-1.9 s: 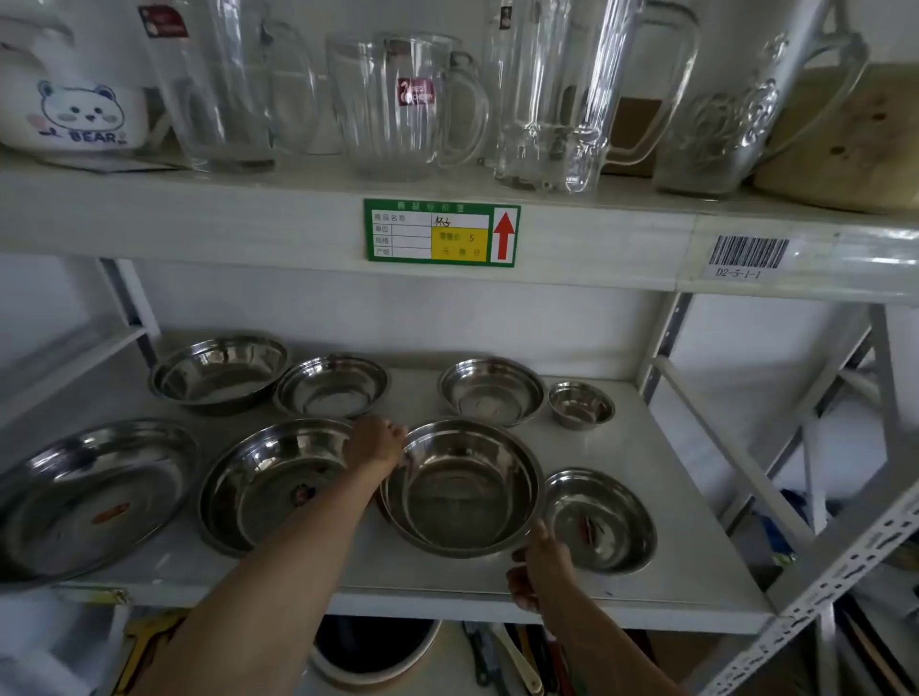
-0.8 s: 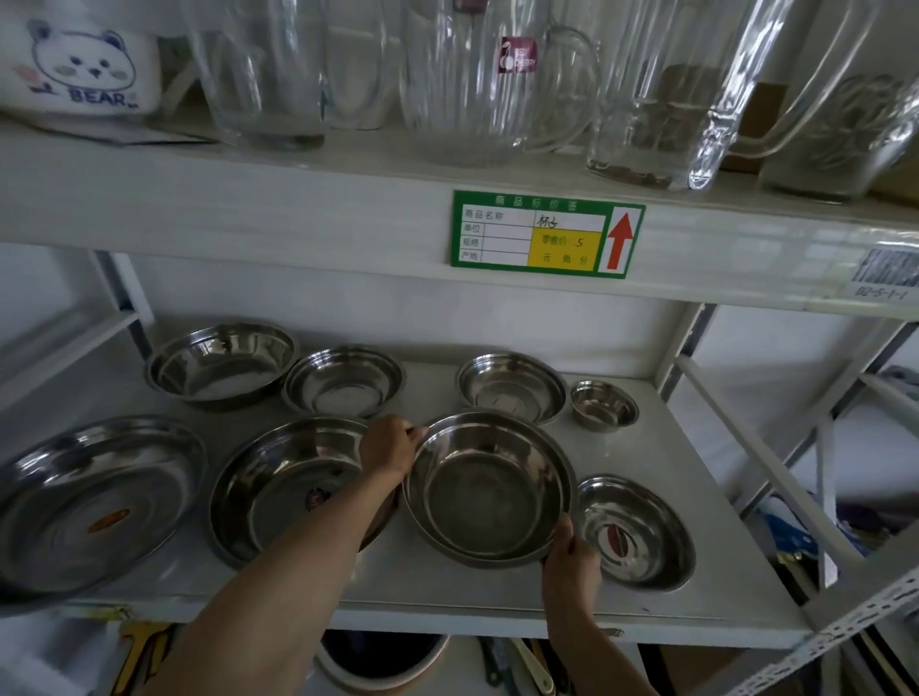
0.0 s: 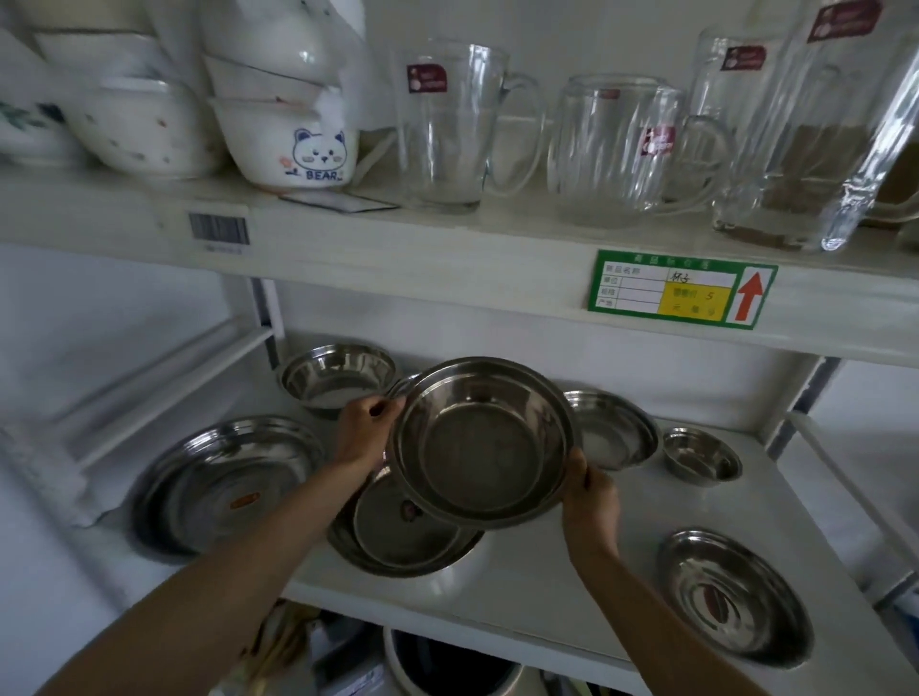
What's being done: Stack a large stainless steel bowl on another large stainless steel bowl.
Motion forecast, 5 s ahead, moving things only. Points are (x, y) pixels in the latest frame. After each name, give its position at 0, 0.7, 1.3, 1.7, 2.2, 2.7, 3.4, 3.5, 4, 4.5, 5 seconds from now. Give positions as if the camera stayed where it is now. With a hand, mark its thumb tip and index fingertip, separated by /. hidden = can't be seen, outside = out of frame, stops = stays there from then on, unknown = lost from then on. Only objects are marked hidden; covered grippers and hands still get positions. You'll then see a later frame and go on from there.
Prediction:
large deep stainless steel bowl: (482, 442) (417, 490) (418, 505) (420, 507) (426, 510) (436, 537) stops
medium deep stainless steel bowl: (337, 376) (337, 376) (337, 376) (337, 376) (337, 376) (337, 376) (337, 376) (337, 376) (336, 376) (338, 376) (333, 350)
left hand: (403, 397)/(402, 410) (326, 471)/(320, 492) (327, 484)/(313, 504) (326, 490)/(314, 502) (328, 483)/(313, 494) (318, 403)/(309, 427) (280, 367)/(279, 386) (280, 366)/(273, 378) (293, 373)/(285, 393) (292, 378)/(288, 390) (280, 364)/(283, 373)
right hand: (579, 450)/(564, 487) (499, 479)/(497, 507) (497, 490)/(492, 515) (492, 485)/(495, 513) (484, 473)/(500, 509) (409, 396)/(410, 426) (361, 389)/(352, 405) (364, 393)/(355, 405) (364, 389)/(358, 406) (365, 394)/(361, 407) (367, 374)/(355, 383)

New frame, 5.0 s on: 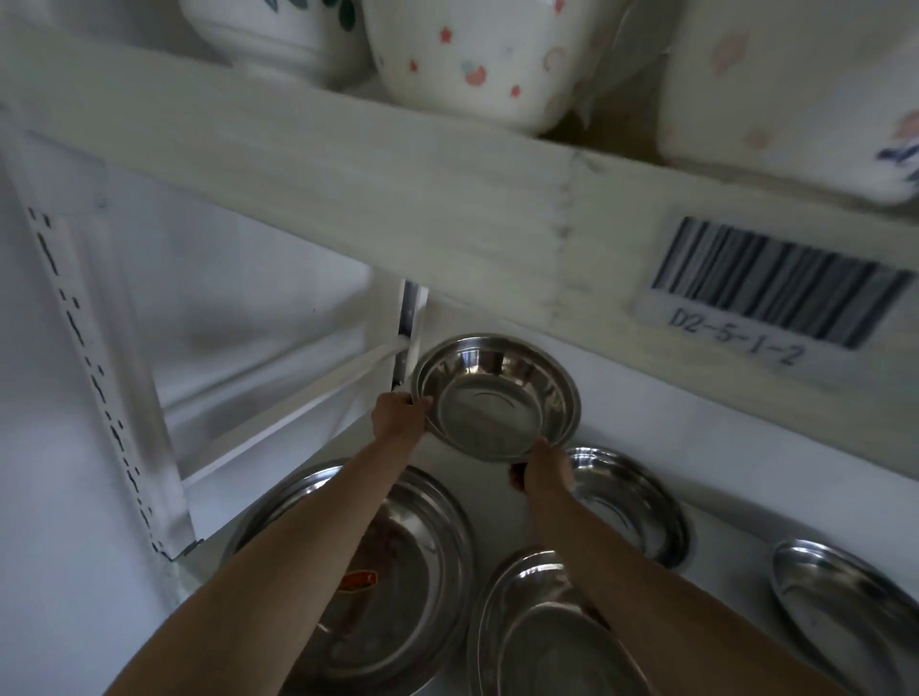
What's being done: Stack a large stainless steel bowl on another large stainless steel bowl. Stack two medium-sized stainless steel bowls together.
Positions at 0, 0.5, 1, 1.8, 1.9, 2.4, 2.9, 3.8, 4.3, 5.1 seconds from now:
medium deep stainless steel bowl: (495, 397) (547, 434) (609, 573) (603, 677) (602, 681) (604, 693) outside (637, 692) stops
left hand: (430, 400)/(431, 413) (471, 444)/(460, 448) (537, 621)/(519, 602) outside outside outside outside (598, 503)/(564, 506) (573, 484)/(547, 507) (568, 484)/(549, 490)
right hand: (537, 444)/(518, 451) (622, 485)/(595, 506) (709, 636)/(689, 672) outside outside outside outside (699, 554)/(697, 602) (673, 532)/(660, 574) (673, 536)/(668, 557)

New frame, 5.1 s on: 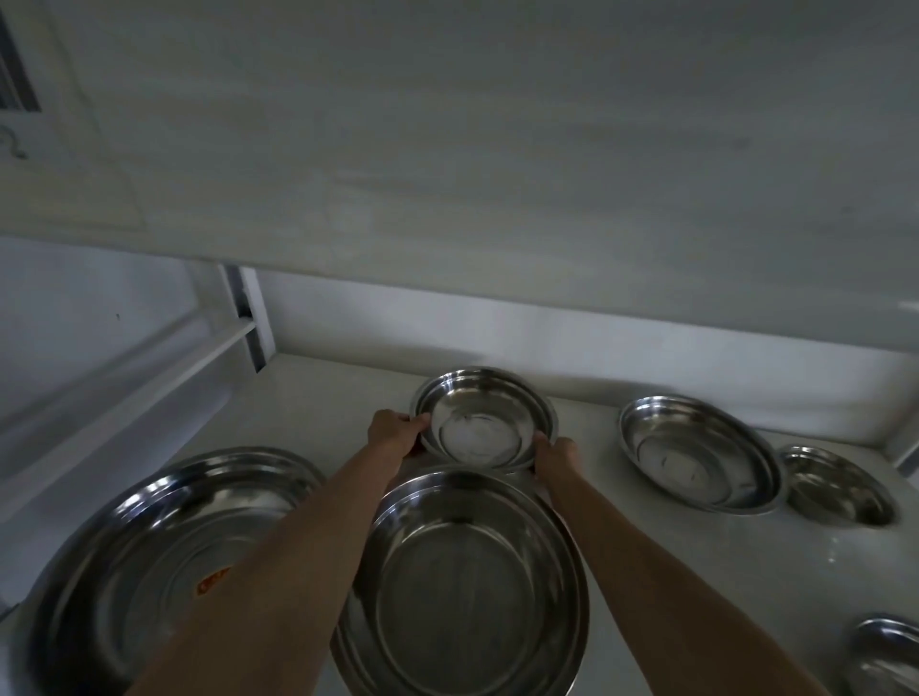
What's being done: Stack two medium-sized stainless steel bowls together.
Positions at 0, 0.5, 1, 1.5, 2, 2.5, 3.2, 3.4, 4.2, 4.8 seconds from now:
small shallow stainless steel bowl: (482, 419) (523, 384) (615, 389) (721, 425) (724, 444) (714, 451) (712, 455) (711, 454) (727, 488) (768, 590)
left hand: (432, 416)/(420, 427) (467, 384)/(461, 394) (547, 374)/(538, 386) (643, 405)/(639, 421) (650, 425)/(646, 452) (656, 431)/(631, 448) (639, 450)/(641, 471) (643, 451)/(640, 464) (640, 484)/(647, 513) (659, 586)/(668, 633)
right hand: (534, 430)/(539, 450) (587, 402)/(576, 423) (693, 395)/(681, 416) (799, 442)/(781, 461) (793, 466)/(790, 485) (788, 466)/(796, 483) (786, 480)/(773, 500) (777, 484)/(758, 503) (805, 517)/(774, 533) (876, 624)/(837, 640)

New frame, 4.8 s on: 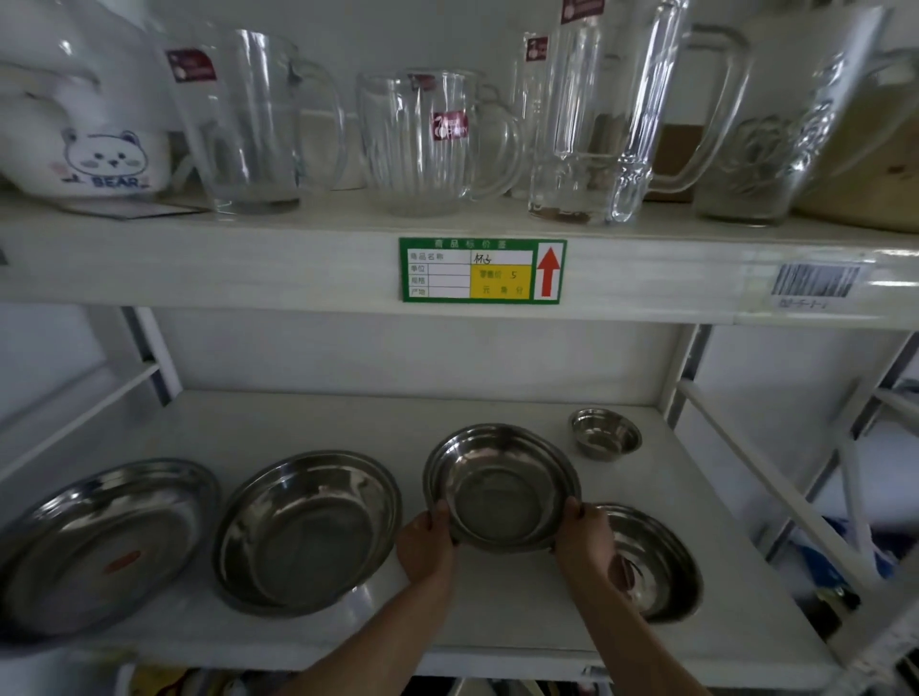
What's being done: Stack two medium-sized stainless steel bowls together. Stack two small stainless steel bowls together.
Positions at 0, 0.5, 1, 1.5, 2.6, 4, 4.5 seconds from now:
small shallow stainless steel bowl: (501, 487) (490, 525) (489, 539) stops
tiny stainless steel bowl: (605, 432) (605, 432) (605, 432) (605, 432) (605, 432) (607, 433) (659, 444)
left hand: (443, 500)/(454, 533) (421, 543)/(438, 573) (421, 555)/(439, 584) (416, 554)/(434, 575) (502, 489)/(518, 515) (517, 432)/(528, 456) (548, 444)/(560, 469)
right hand: (575, 500)/(564, 519) (566, 540)/(564, 560) (563, 553)/(563, 569) (547, 558)/(550, 576) (633, 466)/(623, 497) (620, 461)/(619, 456) (675, 470)/(669, 469)

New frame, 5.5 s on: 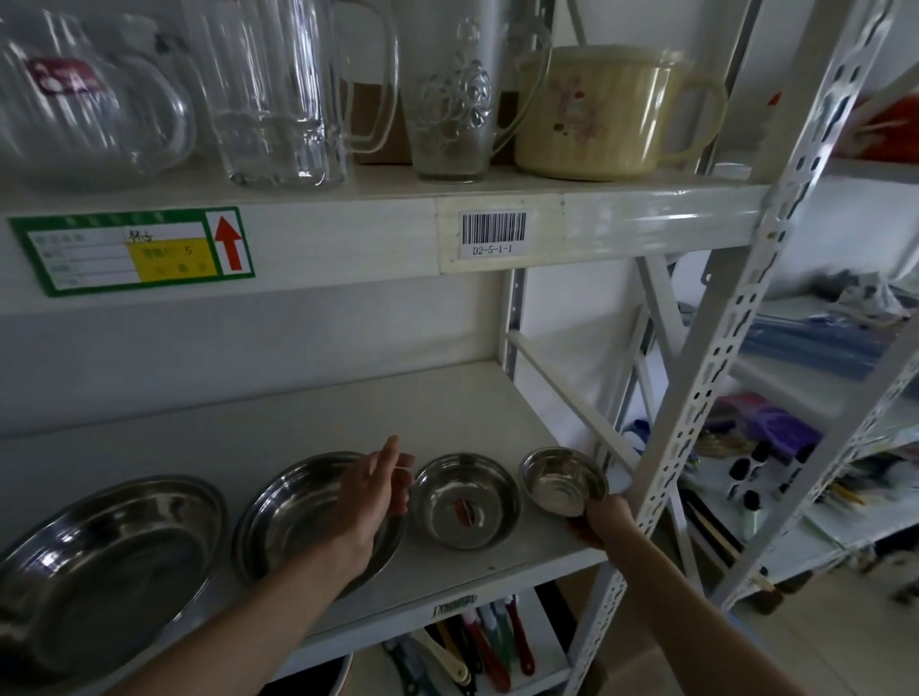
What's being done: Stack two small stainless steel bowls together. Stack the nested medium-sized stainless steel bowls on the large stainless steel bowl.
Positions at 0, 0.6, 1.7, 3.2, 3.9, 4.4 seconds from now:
medium deep stainless steel bowl: (101, 581) (101, 581) (101, 581) (114, 579) (15, 534) outside
tiny stainless steel bowl: (563, 481) (564, 485) (548, 499) hidden hidden hidden
left hand: (397, 439)/(414, 460) (396, 438)/(415, 461) (169, 519)/(184, 548) outside outside outside
right hand: (586, 490)/(578, 504) (595, 508)/(595, 529) (311, 498)/(316, 527) (197, 484)/(208, 499) (122, 432)/(138, 442) outside

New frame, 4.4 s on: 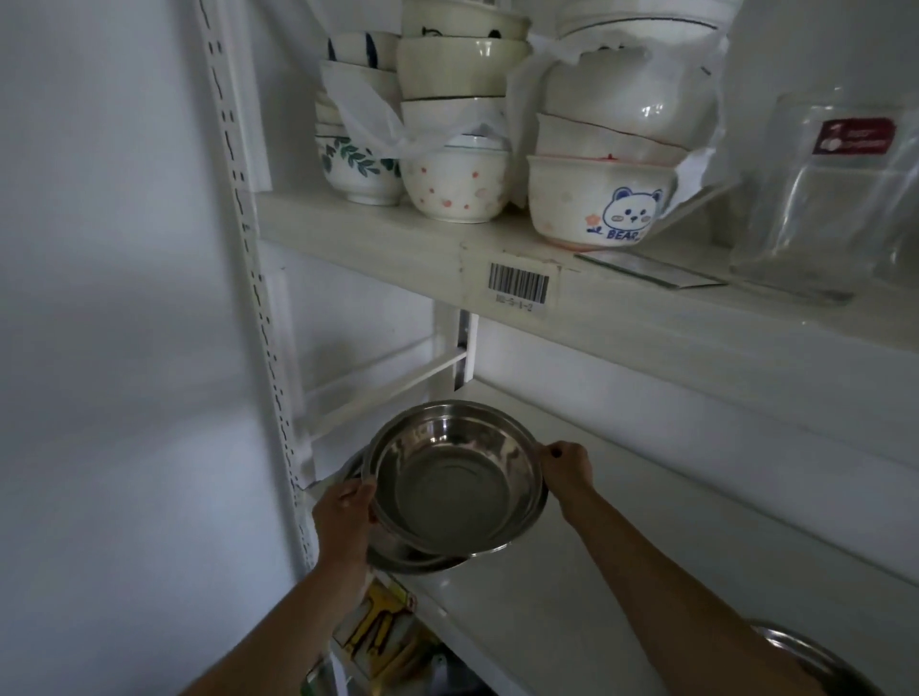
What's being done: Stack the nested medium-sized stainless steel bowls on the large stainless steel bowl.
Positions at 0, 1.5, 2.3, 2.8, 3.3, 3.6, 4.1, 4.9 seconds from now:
medium deep stainless steel bowl: (454, 478) (419, 495) (417, 500) (421, 504) (486, 537) (530, 561) (553, 573) (548, 571)
wide steel basin with orange sticker: (395, 538) (395, 538) (408, 508) (415, 513) (481, 548) (526, 573) (549, 585) (543, 581)
left hand: (374, 482)/(380, 488) (343, 490)/(337, 501) (343, 495)/(330, 506) (342, 495)/(347, 516) (406, 508)/(408, 525) (447, 513)/(445, 530) (476, 514)/(472, 532) (651, 601)/(649, 588)
right hand: (534, 443)/(541, 466) (492, 468)/(498, 476) (495, 462)/(504, 486) (505, 489)/(505, 515) (581, 546)/(577, 571) (627, 588)/(623, 612) (663, 615)/(650, 640) outside/(803, 695)

